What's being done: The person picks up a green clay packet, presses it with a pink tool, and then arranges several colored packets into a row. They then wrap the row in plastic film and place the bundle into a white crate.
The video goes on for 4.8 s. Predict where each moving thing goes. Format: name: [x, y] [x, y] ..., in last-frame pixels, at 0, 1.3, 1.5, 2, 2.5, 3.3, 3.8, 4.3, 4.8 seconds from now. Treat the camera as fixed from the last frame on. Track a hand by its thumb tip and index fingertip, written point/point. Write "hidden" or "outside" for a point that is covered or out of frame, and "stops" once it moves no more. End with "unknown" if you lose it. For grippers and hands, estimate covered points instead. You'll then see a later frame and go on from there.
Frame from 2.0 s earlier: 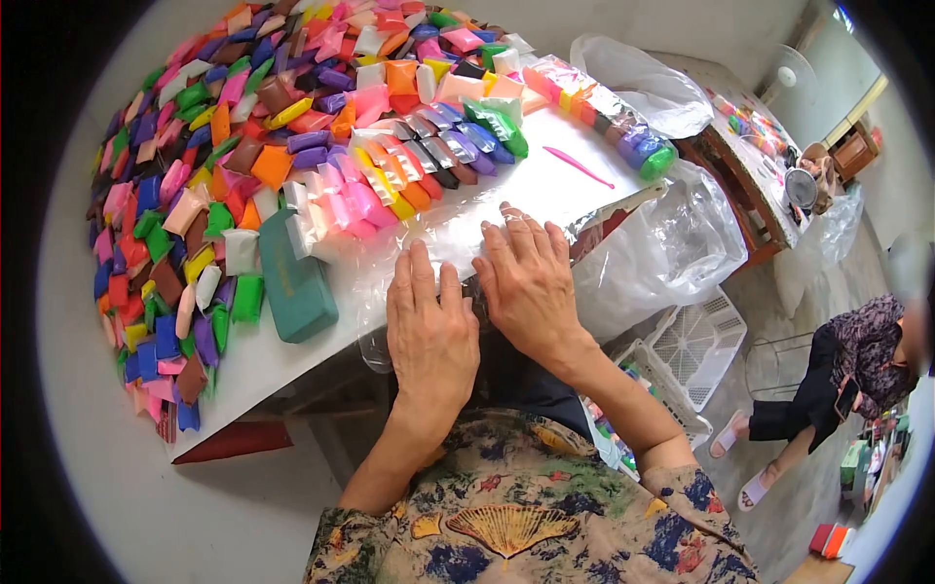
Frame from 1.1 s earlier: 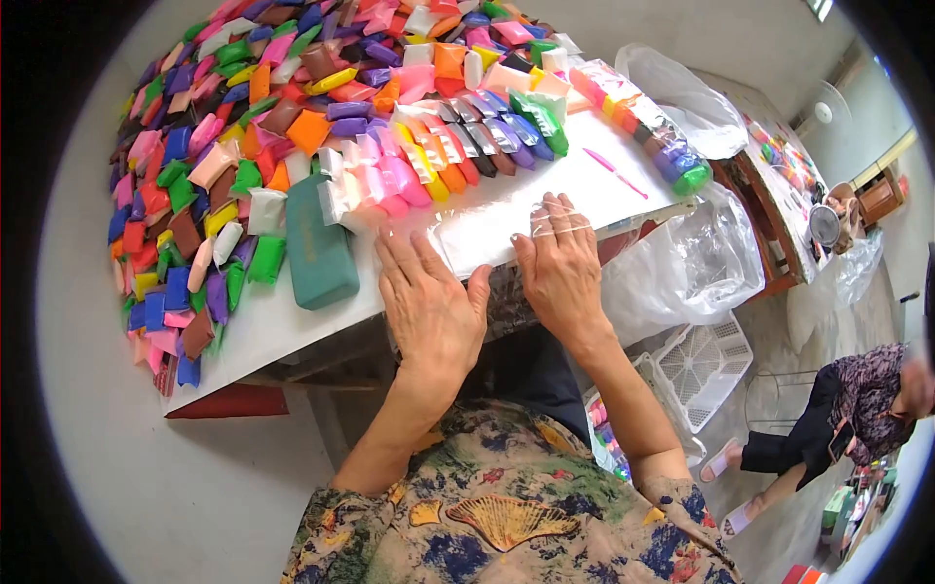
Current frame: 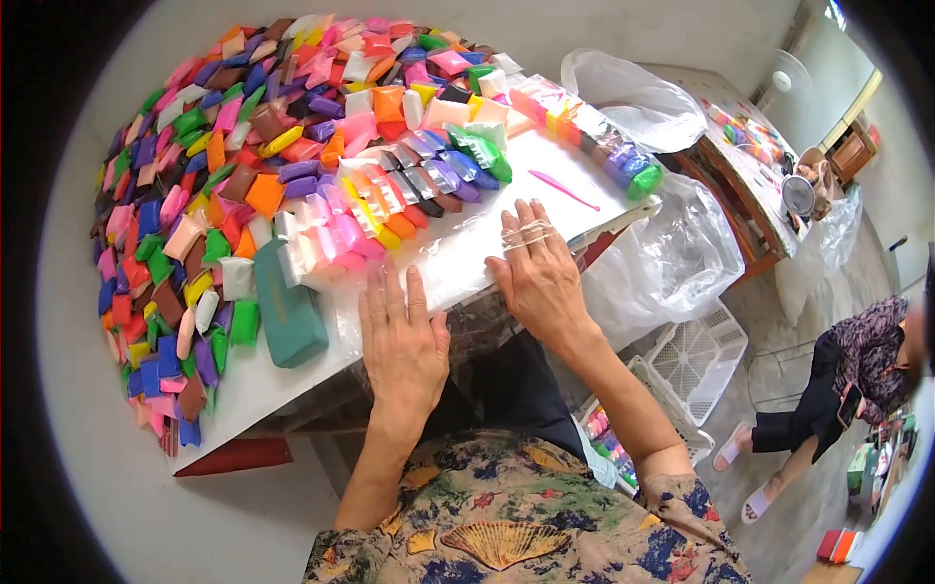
clear plastic bag: [456, 263] [463, 263] [458, 264] [443, 262] [439, 260] [445, 268] [440, 265] stops
left hand: [440, 315]/[411, 268] [474, 295]/[459, 243] [479, 294]/[469, 245] [485, 276]/[480, 244] [487, 282]/[480, 243] [413, 306]/[379, 270] [401, 313]/[343, 276] [481, 302]/[473, 258] [481, 276]/[473, 248]
right hand: [489, 264]/[514, 211] [488, 266]/[520, 219] [491, 269]/[512, 228] [568, 193]/[564, 185] [545, 233]/[546, 229] [487, 265]/[510, 222] [491, 259]/[524, 216] [485, 257]/[502, 221] [569, 190]/[570, 175]

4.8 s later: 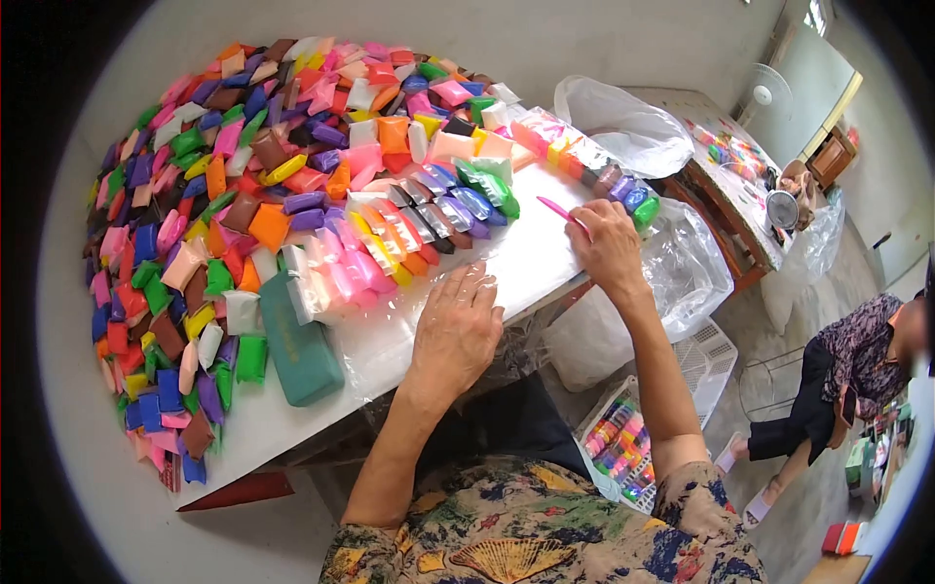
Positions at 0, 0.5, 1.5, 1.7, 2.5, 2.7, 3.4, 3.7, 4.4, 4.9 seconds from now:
green and blue clay packets: [494, 200] [488, 193] [567, 193] [568, 291] [538, 256] [537, 256] [536, 243] [537, 242] [528, 242] [528, 242]
left hand: [496, 312]/[488, 285] [494, 310]/[484, 285] [493, 310]/[500, 253] [494, 310]/[498, 251] [492, 314]/[497, 279] [495, 313]/[500, 280] [519, 292]/[512, 258] [522, 299]/[514, 255] [529, 302]/[513, 251] [530, 312]/[514, 253]
right hand: [574, 225]/[574, 210] [472, 212]/[499, 171] [561, 200]/[584, 168] [562, 309]/[588, 265] [531, 267]/[565, 244] [529, 271]/[561, 246] [544, 268]/[567, 256] [545, 272]/[565, 261] [531, 220]/[546, 208] [442, 230]/[476, 210]

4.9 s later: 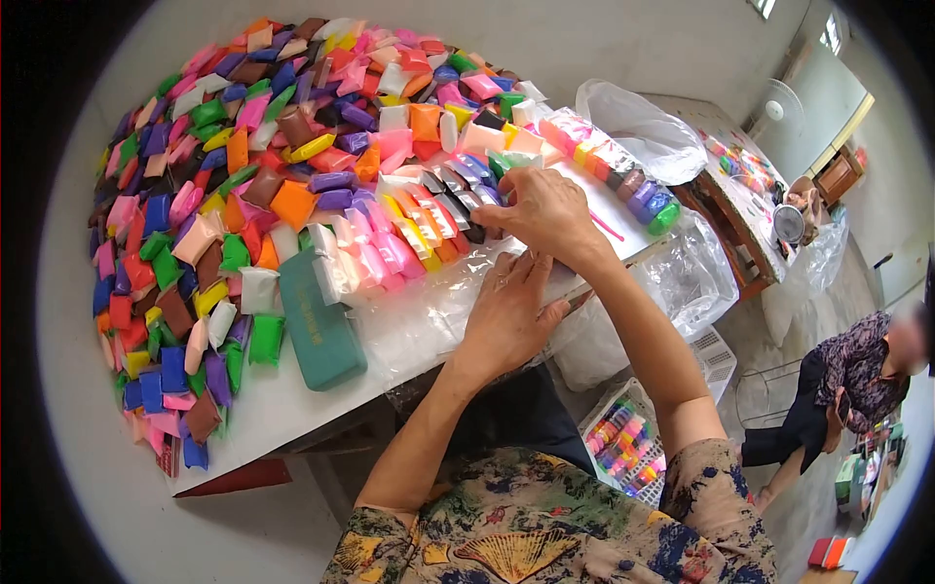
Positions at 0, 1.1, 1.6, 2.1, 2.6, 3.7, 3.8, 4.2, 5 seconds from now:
clear plastic bag: [467, 289] [475, 295] [473, 300] [479, 294] [474, 294] [454, 292] [453, 295] stops
purple and brown clay packets: [488, 204] [577, 281] [565, 278] [555, 263] [537, 247] hidden hidden hidden [535, 249]
black and red clay packets: [457, 226] [457, 226] [457, 226] [457, 226] [457, 226] [457, 226] [453, 232] [458, 223] [537, 277]
left hand: [559, 305]/[547, 246] [533, 294]/[545, 244] [518, 284]/[540, 231] [539, 296]/[531, 238] [516, 295]/[513, 251] [525, 305]/[518, 258] [522, 299]/[523, 259] [521, 299]/[521, 261] [506, 294]/[512, 253]
right hand: [478, 219]/[510, 202] [579, 291]/[585, 267] [564, 298]/[588, 268] [548, 285]/[574, 256] [538, 266]/[564, 250] [432, 212]/[479, 210] [430, 223]/[475, 216] [453, 218]/[479, 214] [544, 292]/[557, 270]

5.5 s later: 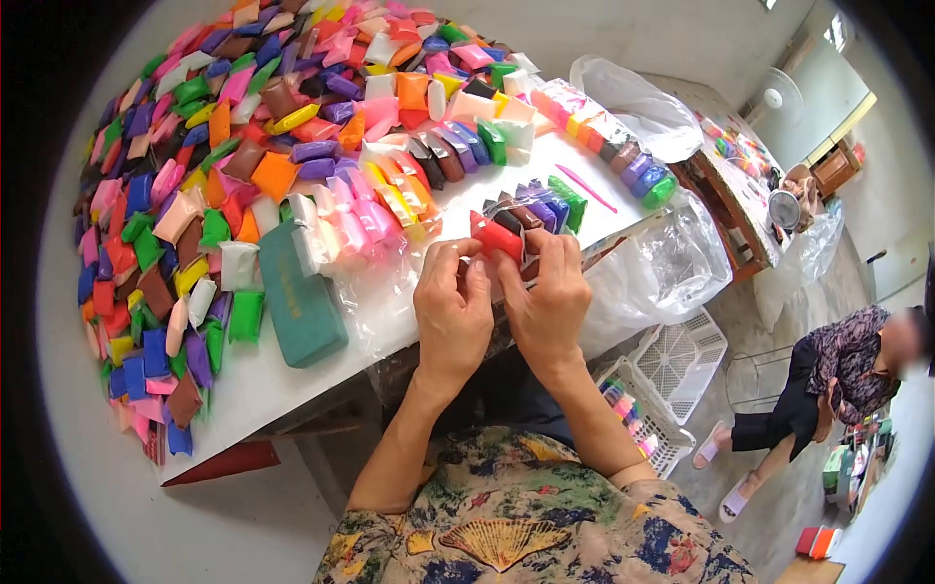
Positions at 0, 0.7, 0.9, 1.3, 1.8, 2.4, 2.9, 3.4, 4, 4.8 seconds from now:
clear plastic bag: [438, 269] [427, 273] [418, 273] [413, 273] [423, 277] [425, 274] [432, 265] [432, 265] [396, 275] [387, 287]
orange and yellow clay packets: [413, 215] [413, 215] [413, 215] [410, 210] [481, 160] [497, 262] [467, 252] [466, 241] stops
left hand: [476, 268]/[475, 248] [483, 271]/[476, 233] [480, 277]/[484, 255] [480, 277]/[485, 254] [469, 277]/[467, 219] [467, 274]/[459, 215] [452, 275]/[429, 256] [450, 276]/[443, 249] [464, 283]/[461, 261] [481, 297]/[477, 259]
right hand: [505, 255]/[527, 237] [506, 224]/[525, 215] [403, 186]/[449, 186] [406, 210]/[433, 200] [481, 172]/[514, 157] [500, 281]/[521, 244] [471, 274]/[499, 246] [472, 278]/[497, 260] [405, 198]/[438, 192] [363, 238]/[390, 227]

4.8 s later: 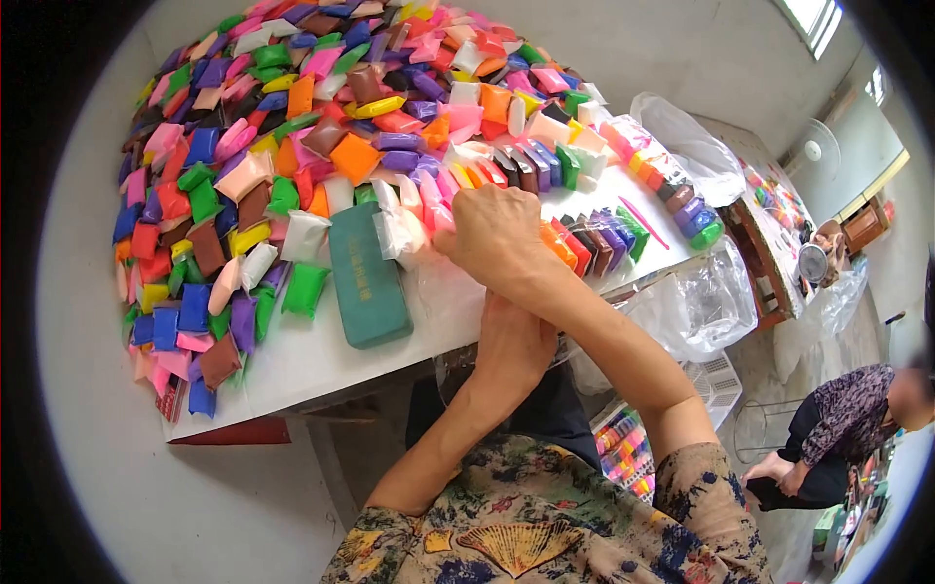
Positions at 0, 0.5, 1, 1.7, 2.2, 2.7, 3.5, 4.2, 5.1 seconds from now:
clear plastic bag: [460, 285] [461, 283] [470, 284] [466, 285] [482, 275] [482, 273] [557, 284] [553, 293] [464, 281]
pair of pink clay packets: [441, 226] [465, 205] [564, 296] [539, 286] [514, 269] [516, 264] [520, 256] stops
white and peach clay packets: [405, 237] [405, 237] [405, 237] [405, 237] [405, 237] [405, 237] [393, 228] [398, 234] [538, 301]
left hand: [548, 308]/[550, 273] [536, 300]/[539, 263] [522, 303]/[527, 242] [503, 300]/[495, 248] [502, 304]/[488, 272] [510, 308]/[494, 269] [542, 321]/[519, 265] [538, 321]/[527, 295] [493, 320]/[487, 249]
right hand: [445, 235]/[471, 229] [472, 217]/[505, 200] [563, 304]/[571, 276] [537, 303]/[568, 267] [519, 297]/[549, 277] [525, 308]/[538, 291] [370, 249]/[426, 236] [399, 236]/[419, 232] [547, 309]/[548, 292]

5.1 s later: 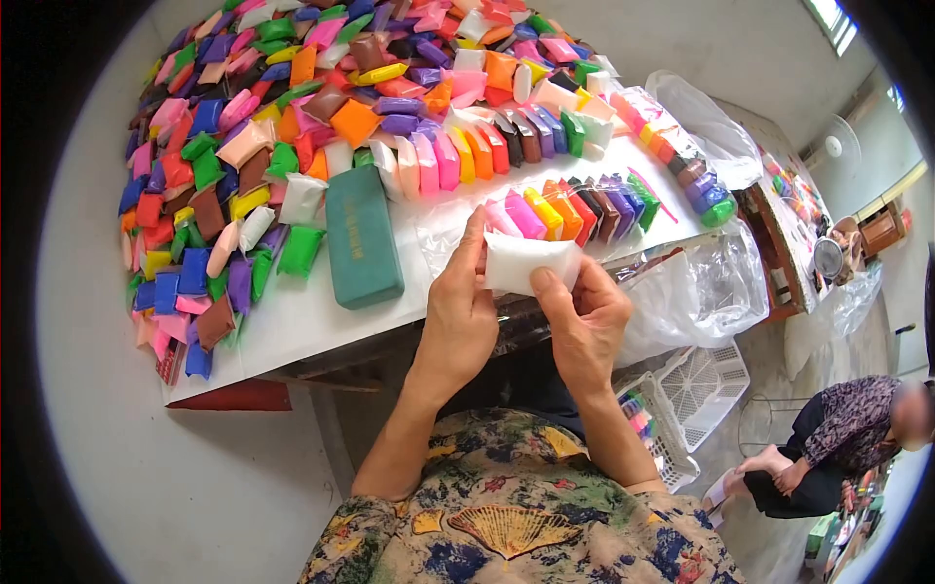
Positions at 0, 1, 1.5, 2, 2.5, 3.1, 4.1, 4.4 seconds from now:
clear plastic bag: [456, 241] [495, 243] [503, 247] [508, 238] [540, 238] [596, 238] [579, 236] [586, 232]
white and peach clay packets: [530, 263] [498, 257] [480, 246] [467, 232] [470, 220] stops
left hand: [485, 282]/[480, 209] [476, 314]/[446, 266] [461, 321]/[447, 330] [455, 321]/[448, 332] [432, 318]/[424, 309] [498, 270]/[462, 218] [466, 249]/[454, 198] [486, 247]/[474, 197]
right hand: [537, 269]/[541, 254] [500, 275]/[523, 251] [477, 265]/[506, 243] [459, 250]/[492, 257] [459, 261]/[494, 235] [478, 268]/[499, 230] [489, 264]/[508, 253] [503, 263]/[518, 256]

